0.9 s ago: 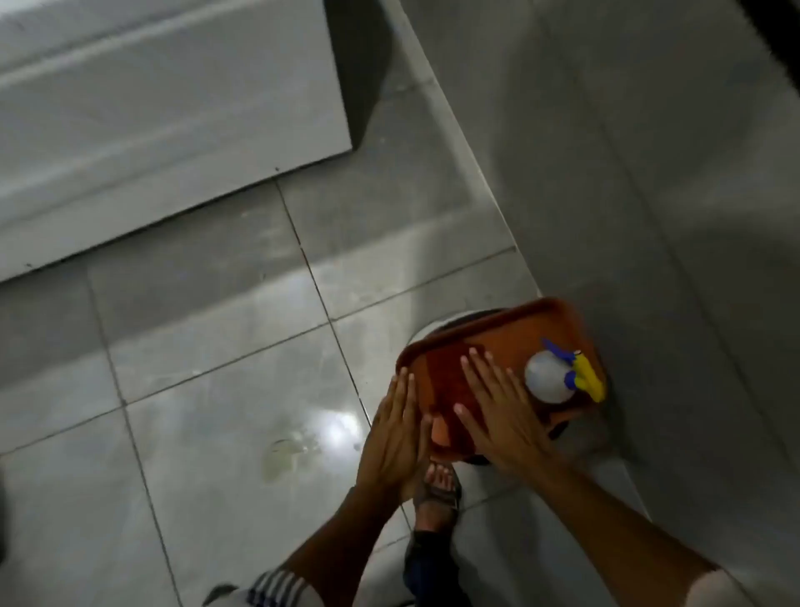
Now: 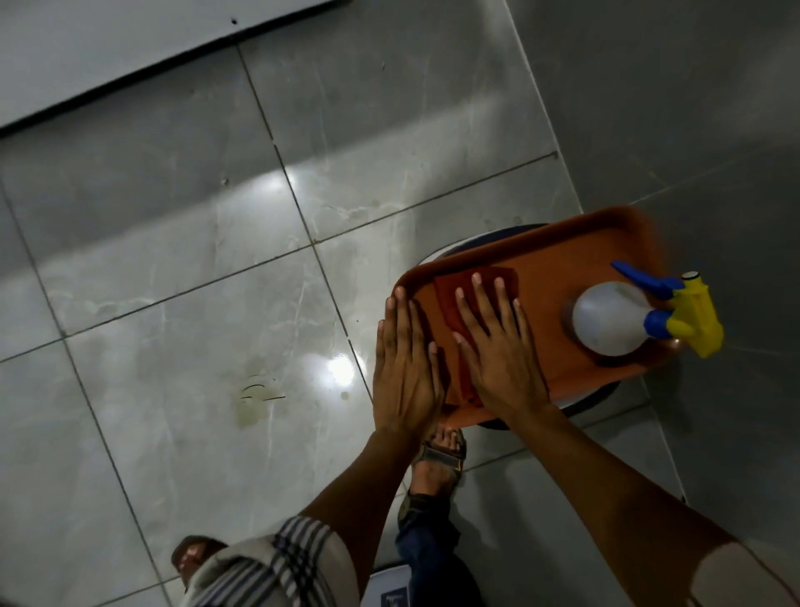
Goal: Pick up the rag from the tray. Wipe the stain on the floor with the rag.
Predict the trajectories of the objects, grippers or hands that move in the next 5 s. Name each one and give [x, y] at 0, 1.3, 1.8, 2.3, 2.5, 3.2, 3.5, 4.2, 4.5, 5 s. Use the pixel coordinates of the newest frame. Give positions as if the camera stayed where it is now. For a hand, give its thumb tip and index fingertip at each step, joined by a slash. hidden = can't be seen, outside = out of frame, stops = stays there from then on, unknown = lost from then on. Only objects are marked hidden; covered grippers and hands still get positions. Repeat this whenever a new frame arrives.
red rag: [485, 332] [283, 403] [258, 391] [295, 419] [270, 368] [280, 379] [258, 414] [254, 404] [324, 442] [340, 442]
left hand: [428, 343]/[402, 301] [204, 438]/[189, 414] [207, 432]/[185, 411] [202, 433]/[185, 409] [203, 433]/[184, 410] [202, 433]/[183, 410] [203, 432]/[184, 410] [202, 434]/[184, 410] [195, 440]/[182, 414] [220, 468]/[210, 426]
right hand: [460, 331]/[468, 285] [263, 404]/[275, 371] [237, 395]/[244, 364] [276, 424]/[283, 393] [248, 370]/[262, 340] [260, 380]/[273, 351] [240, 426]/[241, 394] [232, 418]/[238, 383] [315, 449]/[315, 420] [343, 431]/[335, 393]

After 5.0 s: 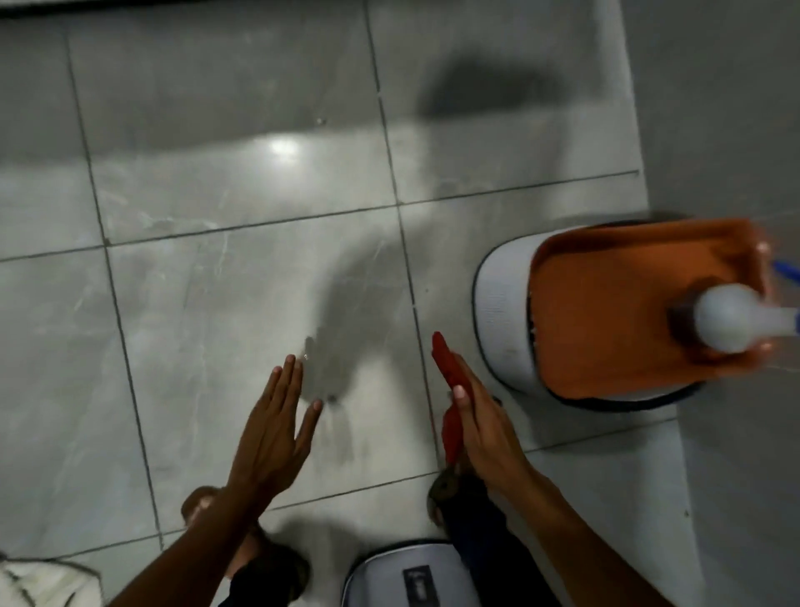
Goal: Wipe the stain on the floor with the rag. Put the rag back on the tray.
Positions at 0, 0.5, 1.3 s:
red rag: [451, 394] [705, 297] [640, 296]
left hand: [319, 402]/[292, 362] [557, 317]/[526, 268] [577, 268]/[551, 200]
right hand: [458, 383]/[449, 346] [707, 295]/[723, 250] [607, 292]/[627, 245]

